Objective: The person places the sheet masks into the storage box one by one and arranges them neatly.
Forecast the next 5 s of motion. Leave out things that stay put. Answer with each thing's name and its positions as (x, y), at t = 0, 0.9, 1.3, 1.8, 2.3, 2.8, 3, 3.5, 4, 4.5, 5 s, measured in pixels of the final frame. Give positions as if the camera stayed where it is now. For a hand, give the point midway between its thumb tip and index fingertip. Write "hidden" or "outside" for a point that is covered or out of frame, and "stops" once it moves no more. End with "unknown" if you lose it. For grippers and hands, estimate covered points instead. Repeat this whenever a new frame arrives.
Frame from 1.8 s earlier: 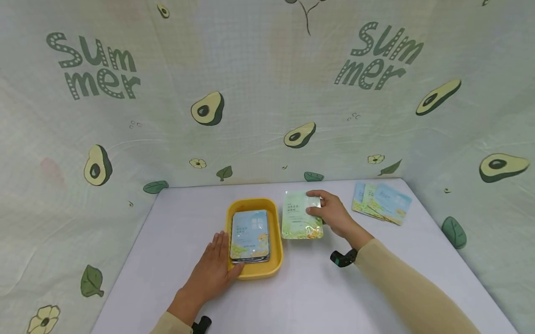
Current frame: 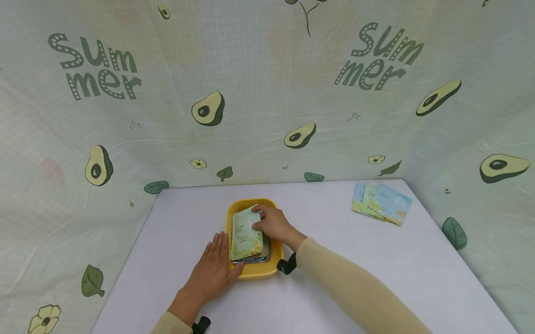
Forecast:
blue sheet mask packet: (391, 203) (391, 203) (391, 203) (391, 203) (390, 203) (363, 210) (349, 214) (328, 220) stops
right hand: (252, 221) (270, 213) (312, 201) (367, 206) (371, 212) (347, 228) (334, 234) (314, 241) (333, 218) stops

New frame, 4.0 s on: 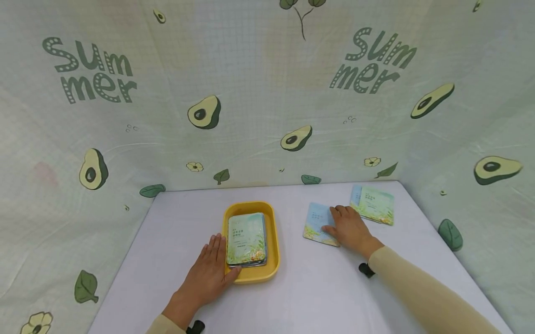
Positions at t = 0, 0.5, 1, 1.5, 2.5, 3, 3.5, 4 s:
blue sheet mask packet: (323, 225) (322, 225) (321, 224) (318, 221) (309, 221) (307, 222) (307, 219) (304, 215)
right hand: (330, 221) (329, 219) (327, 220) (326, 216) (314, 214) (317, 212) (319, 209) (316, 204)

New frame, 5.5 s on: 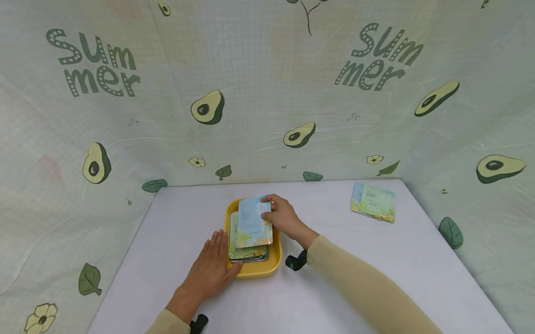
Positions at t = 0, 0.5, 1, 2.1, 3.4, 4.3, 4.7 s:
blue sheet mask packet: (254, 222) (247, 228) stops
green sheet mask packet: (378, 202) (378, 202) (378, 202) (378, 202) (378, 202) (345, 209) (326, 218)
right hand: (262, 210) (252, 217) (252, 217) (275, 209) (366, 209) (332, 224) (315, 237)

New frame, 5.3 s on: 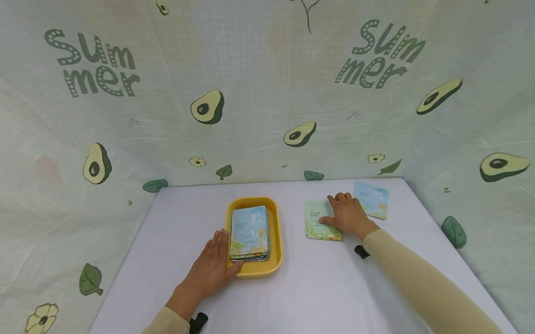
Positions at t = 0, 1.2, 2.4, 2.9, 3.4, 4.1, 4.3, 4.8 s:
green sheet mask packet: (323, 221) (321, 219) (315, 222) (311, 222) (305, 213) (270, 218) (259, 222) (248, 229)
right hand: (327, 211) (328, 211) (322, 211) (320, 209) (315, 200) (279, 206) (267, 209) (254, 216)

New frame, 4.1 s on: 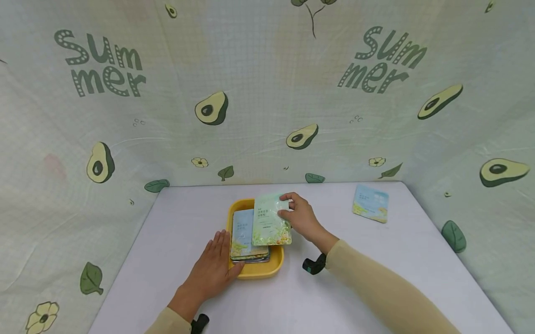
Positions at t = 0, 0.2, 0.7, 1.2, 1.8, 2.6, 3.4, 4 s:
green sheet mask packet: (271, 220) (261, 224) (249, 230) stops
blue sheet mask packet: (370, 203) (370, 203) (370, 203) (370, 203) (370, 203) (370, 203) (371, 203) (340, 215)
right hand: (281, 208) (269, 211) (255, 217) (255, 220) (257, 218) (291, 204) (360, 212) (332, 232)

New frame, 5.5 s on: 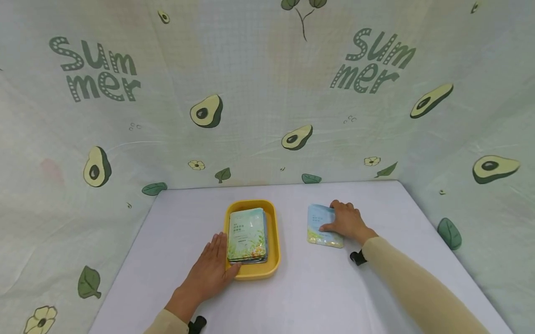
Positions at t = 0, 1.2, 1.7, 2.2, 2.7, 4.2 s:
blue sheet mask packet: (324, 225) (322, 227) (321, 228) (312, 221) (296, 214) (245, 231)
right hand: (328, 220) (326, 218) (327, 217) (320, 211) (303, 203) (255, 220)

